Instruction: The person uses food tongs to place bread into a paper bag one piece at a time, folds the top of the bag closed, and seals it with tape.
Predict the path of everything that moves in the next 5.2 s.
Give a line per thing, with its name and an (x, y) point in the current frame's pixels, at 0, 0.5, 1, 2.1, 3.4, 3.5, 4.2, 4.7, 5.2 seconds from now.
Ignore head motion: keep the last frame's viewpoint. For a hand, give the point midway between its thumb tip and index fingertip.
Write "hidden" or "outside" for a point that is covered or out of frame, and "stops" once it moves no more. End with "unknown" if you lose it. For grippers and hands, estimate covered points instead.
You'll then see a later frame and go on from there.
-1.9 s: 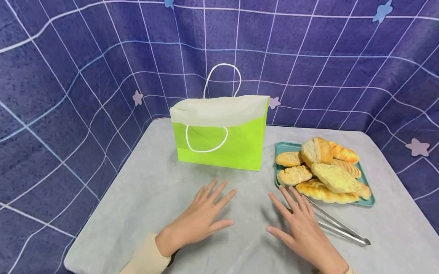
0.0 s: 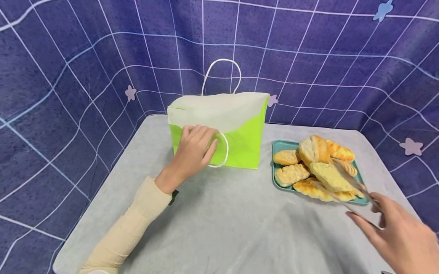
metal tongs: (360, 199) (371, 206) (375, 202) (336, 151) (279, 132) (284, 134) (326, 148) (341, 167) (343, 169)
striped croissant with pale underside: (331, 177) (331, 177) (337, 171) (301, 114) (229, 141) stops
left hand: (212, 137) (212, 138) (210, 138) (212, 139) (218, 152) (218, 152) (220, 157) (221, 153) (222, 153)
right hand: (348, 205) (365, 212) (372, 204) (340, 154) (280, 136) (285, 138) (324, 155) (339, 173) (347, 186)

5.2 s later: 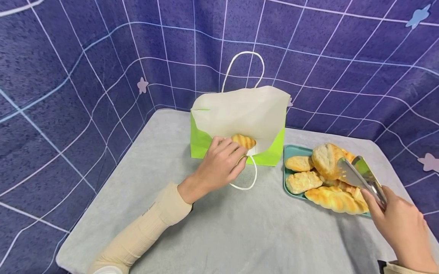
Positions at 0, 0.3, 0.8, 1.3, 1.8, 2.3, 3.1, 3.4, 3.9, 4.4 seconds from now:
metal tongs: (366, 180) (359, 179) (356, 182) (350, 185) (356, 187) (347, 181) (342, 181) (343, 178) (333, 169) (301, 154)
large round bun: (329, 161) (329, 161) (329, 161) (329, 161) (329, 161) (329, 162) (334, 155) (334, 145) (318, 123) (276, 107)
right hand: (368, 198) (362, 198) (359, 200) (348, 201) (358, 204) (346, 195) (338, 195) (339, 189) (329, 173) (298, 158)

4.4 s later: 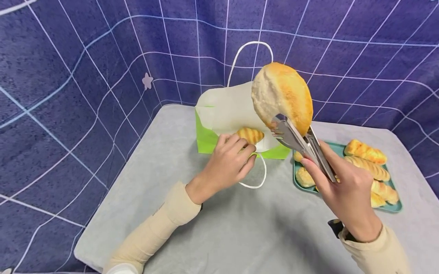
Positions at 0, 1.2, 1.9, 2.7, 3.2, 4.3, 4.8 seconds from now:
metal tongs: (309, 149) (284, 135) (331, 149) (370, 170) (372, 197) (381, 206) (385, 209)
large round bun: (282, 100) (232, 117) stops
long scalloped golden bread: (377, 200) (377, 200) (377, 200) (377, 200) (377, 200) (377, 200) (340, 187)
right hand: (306, 153) (280, 142) (327, 157) (365, 177) (367, 202) (378, 209) (381, 209)

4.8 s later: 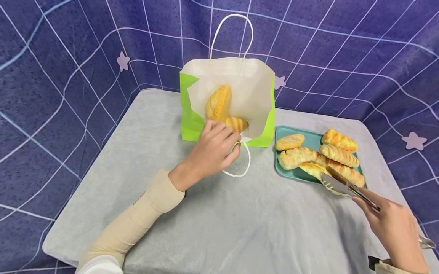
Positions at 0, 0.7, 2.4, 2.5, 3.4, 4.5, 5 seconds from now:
metal tongs: (357, 194) (366, 183) (350, 161) (344, 153) (313, 119) (276, 90) (294, 102)
long scalloped golden bread: (324, 176) (332, 161) (309, 141) (305, 135) (268, 94) (235, 122) (235, 122)
right hand: (353, 194) (366, 187) (352, 170) (347, 164) (314, 128) (277, 101) (295, 113)

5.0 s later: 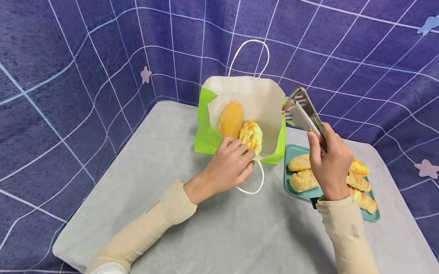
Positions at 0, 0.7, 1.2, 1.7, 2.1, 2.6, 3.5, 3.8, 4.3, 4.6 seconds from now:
metal tongs: (309, 120) (331, 149) (348, 174) (342, 197) (336, 197) (319, 187) (326, 187) (327, 185) (335, 177) (337, 168)
bumpy pale bread roll: (303, 180) (303, 180) (303, 180) (303, 180) (303, 180) (307, 176) (310, 173) (310, 169) (316, 160) (317, 146)
right hand: (309, 131) (331, 157) (352, 185) (351, 214) (344, 213) (325, 200) (330, 201) (331, 198) (338, 191) (339, 181)

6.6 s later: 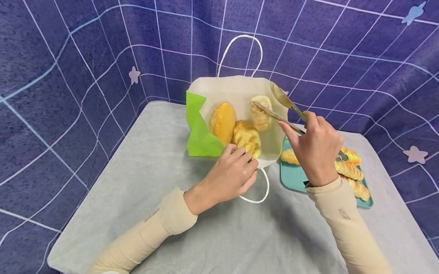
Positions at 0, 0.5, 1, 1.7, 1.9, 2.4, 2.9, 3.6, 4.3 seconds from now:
metal tongs: (288, 116) (302, 120) (327, 132) (333, 167) (327, 177) (316, 176) (309, 164) (307, 163) (317, 155)
bumpy pale bread roll: (261, 113) (266, 129) stops
small oval bread roll: (289, 157) (289, 157) (289, 157) (289, 157) (289, 157) (289, 157) (289, 157) (303, 155) (315, 138)
right hand: (287, 120) (301, 128) (328, 144) (341, 189) (334, 193) (324, 188) (315, 177) (315, 177) (324, 173)

